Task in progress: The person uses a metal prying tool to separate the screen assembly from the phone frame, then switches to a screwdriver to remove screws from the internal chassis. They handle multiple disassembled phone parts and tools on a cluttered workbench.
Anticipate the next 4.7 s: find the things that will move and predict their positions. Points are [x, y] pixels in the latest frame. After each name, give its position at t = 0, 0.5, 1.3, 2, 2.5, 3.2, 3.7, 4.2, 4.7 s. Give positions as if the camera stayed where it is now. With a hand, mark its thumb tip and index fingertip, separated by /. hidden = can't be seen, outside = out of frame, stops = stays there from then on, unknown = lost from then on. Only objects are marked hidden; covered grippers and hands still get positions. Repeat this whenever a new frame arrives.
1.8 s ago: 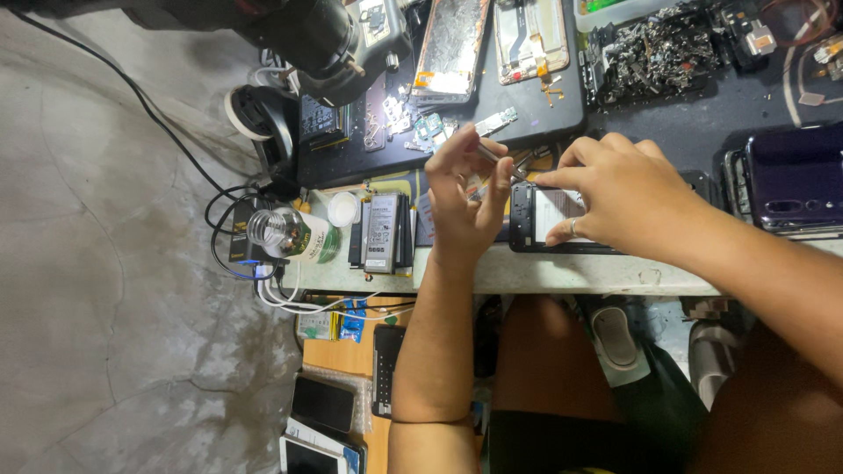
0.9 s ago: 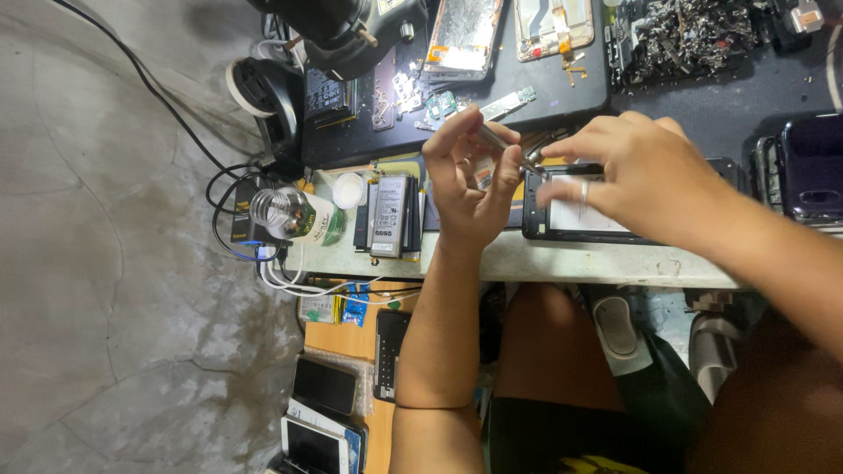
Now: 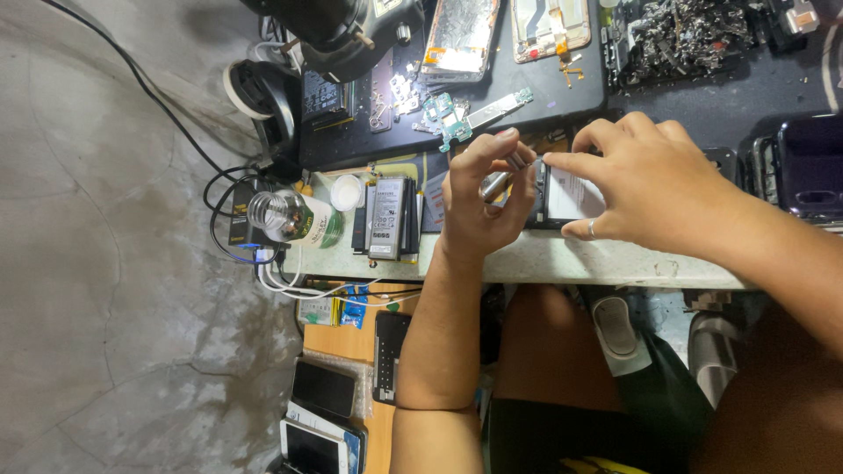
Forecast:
small metal screwdriver with red cap: [515, 159] [515, 159] [522, 156] [524, 161] [526, 159] [526, 164] [531, 159] [533, 157] [517, 153]
left hand: [534, 164]/[507, 133] [537, 161]/[506, 132] [532, 169]/[512, 127] [531, 164]/[509, 133] [535, 160]/[512, 130] [519, 159]/[519, 132] [541, 159]/[514, 120] [535, 162]/[522, 122] [529, 159]/[501, 121]

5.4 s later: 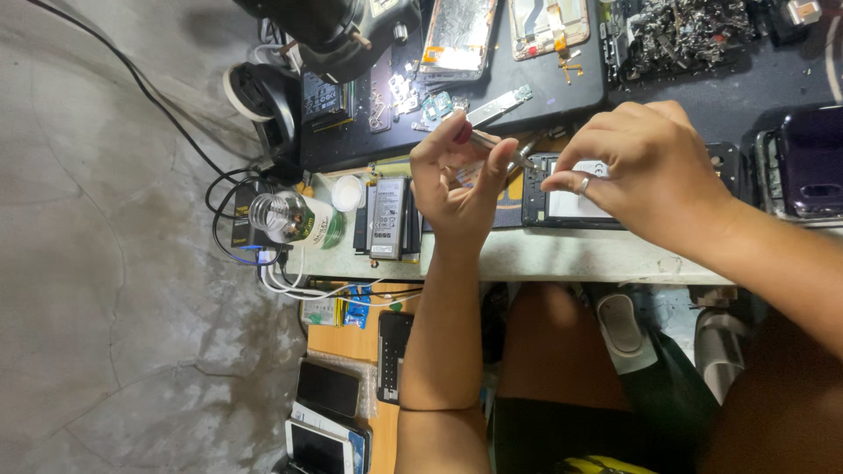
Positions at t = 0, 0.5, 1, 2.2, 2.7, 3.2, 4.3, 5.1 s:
small metal screwdriver with red cap: [490, 145] [497, 150] [499, 148] [510, 173] [513, 177] [508, 180] [508, 171] [504, 168]
left hand: [506, 149]/[456, 122] [513, 155]/[476, 126] [517, 149]/[486, 123] [527, 174]/[495, 139] [515, 176]/[490, 149] [525, 180]/[496, 158] [520, 175]/[495, 145] [520, 170]/[487, 134]
right hand: [549, 190]/[575, 174] [555, 234]/[547, 162] stops

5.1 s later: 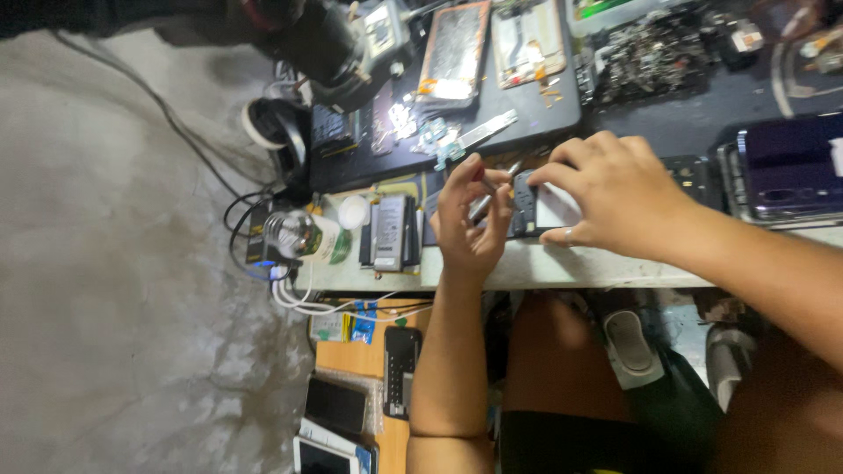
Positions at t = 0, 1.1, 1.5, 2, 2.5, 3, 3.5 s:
small metal screwdriver with red cap: [490, 187] [465, 187] [477, 194] [479, 197] [490, 196] [490, 194] [482, 200]
left hand: [504, 188]/[473, 157] [486, 188]/[432, 164] [493, 192]/[456, 173] [497, 193]/[459, 173] [504, 194]/[475, 170] [507, 203]/[477, 173] [507, 202]/[466, 173]
right hand: [548, 245]/[535, 180] [524, 215]/[532, 199] [552, 247]/[539, 187] stops

